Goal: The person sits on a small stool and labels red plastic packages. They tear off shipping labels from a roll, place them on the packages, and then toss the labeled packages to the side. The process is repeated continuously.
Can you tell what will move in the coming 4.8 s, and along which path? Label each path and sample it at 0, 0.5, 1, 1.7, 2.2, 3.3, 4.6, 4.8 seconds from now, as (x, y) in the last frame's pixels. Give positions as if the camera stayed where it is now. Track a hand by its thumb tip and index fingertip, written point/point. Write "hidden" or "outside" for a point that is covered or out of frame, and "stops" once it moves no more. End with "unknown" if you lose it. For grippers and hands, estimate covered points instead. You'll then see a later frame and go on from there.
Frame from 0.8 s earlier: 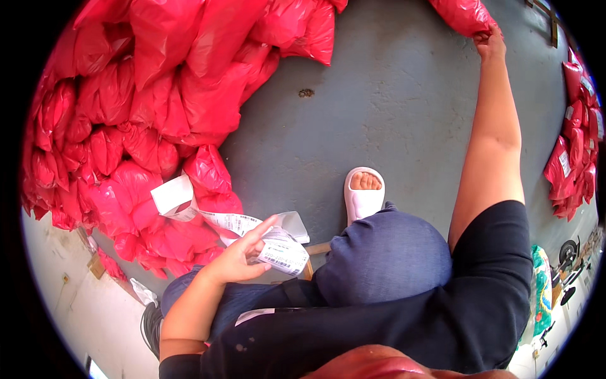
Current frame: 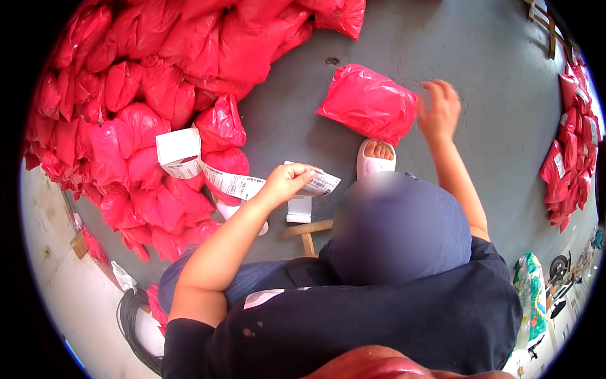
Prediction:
strip of white shipping labels: (237, 185) (238, 185) (248, 180) (234, 199) (241, 207) (184, 217) (273, 171) (281, 172)
red plastic package: hidden hidden hidden hidden hidden outside (385, 102) (385, 102)
white shipping label: (317, 182) (325, 170) (351, 146) (367, 110) (368, 109) hidden hidden hidden
white shipping label: hidden hidden hidden hidden hidden (192, 225) (340, 176) (357, 187)
left hand: (315, 177)/(319, 175) (325, 153)/(330, 156) (352, 135)/(352, 141) (301, 189)/(296, 207) (252, 240)/(244, 240) (204, 258)/(195, 221) (338, 183)/(329, 134) (354, 191)/(356, 144)
right hand: (420, 97)/(426, 86) (343, 152)/(342, 124) (365, 127)/(369, 124) (343, 123)/(350, 88) (393, 88)/(415, 79) outside (355, 173)/(349, 165) (369, 142)/(368, 127)

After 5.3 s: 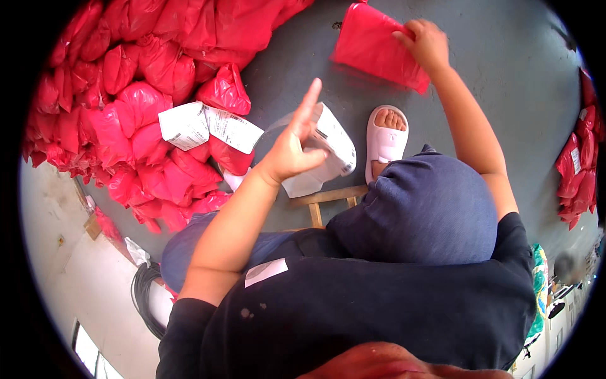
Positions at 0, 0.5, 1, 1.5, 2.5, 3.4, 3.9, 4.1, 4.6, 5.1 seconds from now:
strip of white shipping labels: (270, 137) (250, 139) (272, 129) (276, 129) (221, 195) (124, 278) (110, 257) (110, 263) (199, 225) (295, 170)
red plastic package: (224, 92) (224, 92) (224, 92) (224, 92) (224, 92) (224, 92) (232, 94) (246, 87) (283, 111) (283, 111)
white shipping label: (331, 142) (321, 121) (358, 97) (379, 56) (384, 49) hidden hidden hidden hidden hidden
left hand: (321, 155)/(315, 85) (315, 131)/(307, 106) (352, 92)/(352, 95) (344, 101)/(356, 111) (209, 225)/(214, 210) (102, 288)/(85, 275) (87, 272)/(74, 249) (88, 269)/(68, 240) (195, 230)/(150, 177) (286, 138)/(293, 128)
right hand: (396, 33)/(406, 30) (329, 121)/(331, 106) (377, 79)/(381, 78) (395, 35)/(399, 34) (412, 33)/(431, 26) unknown

